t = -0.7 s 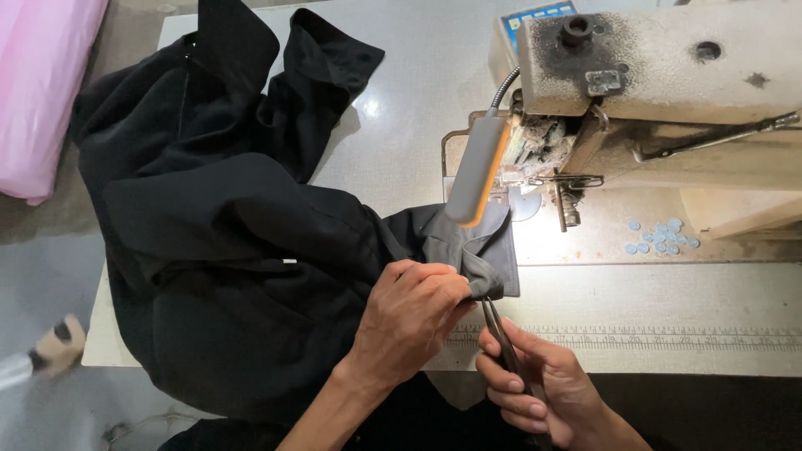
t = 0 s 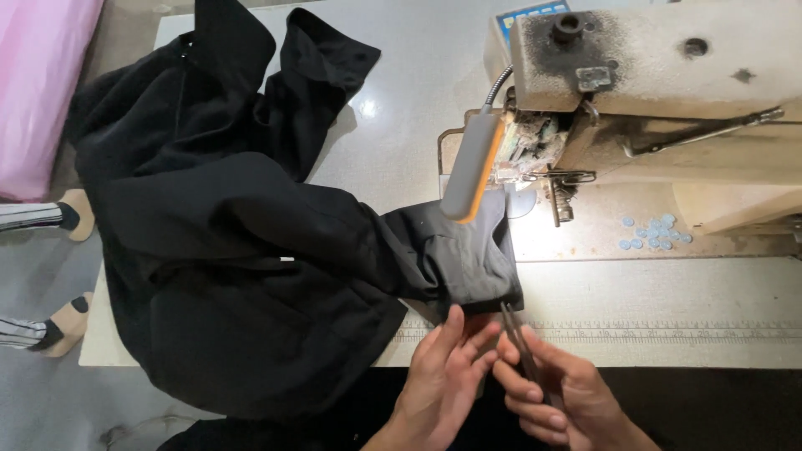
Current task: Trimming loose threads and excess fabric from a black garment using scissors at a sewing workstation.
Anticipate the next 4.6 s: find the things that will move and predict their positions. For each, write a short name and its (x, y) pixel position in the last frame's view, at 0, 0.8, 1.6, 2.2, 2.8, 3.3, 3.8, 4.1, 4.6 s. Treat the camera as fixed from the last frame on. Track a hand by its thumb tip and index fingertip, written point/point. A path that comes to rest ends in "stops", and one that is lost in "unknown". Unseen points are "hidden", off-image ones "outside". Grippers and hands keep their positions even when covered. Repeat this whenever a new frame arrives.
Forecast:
large tailor's scissors: (533, 373) (538, 380) (526, 372) (524, 373) (516, 373) (530, 386) (570, 357) (578, 352) (577, 345)
left hand: (458, 309)/(477, 315) (490, 299)/(488, 328) (492, 297)/(472, 347) (496, 302)/(466, 350) (488, 300)/(467, 350) (455, 309)/(453, 301) (449, 330)/(444, 341) (452, 324)/(450, 330) (457, 324)/(456, 329)
right hand: (528, 325)/(514, 357) (527, 334)/(514, 367) (518, 319)/(503, 351) (516, 318)/(503, 353) (511, 315)/(498, 355) (521, 339)/(512, 373) (495, 354)/(526, 375) (496, 347)/(538, 367) (482, 349)/(525, 358)

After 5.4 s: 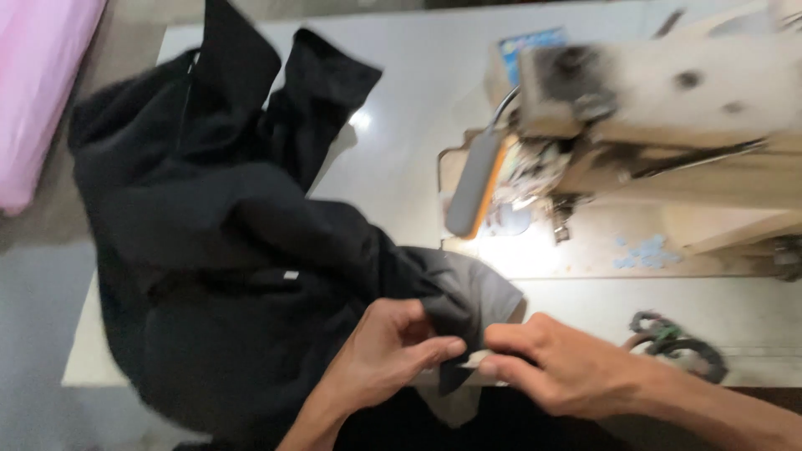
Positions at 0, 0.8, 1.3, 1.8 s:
black long-sleeved shirt: (244, 238) (232, 210) stops
large tailor's scissors: (583, 357) (690, 285) (682, 280) (682, 280)
left hand: (464, 343)/(438, 354) (436, 324)/(416, 278) unknown
right hand: (483, 363)/(517, 372) (594, 277)/(560, 261) (484, 329)/(488, 326) (486, 319)/(475, 319)

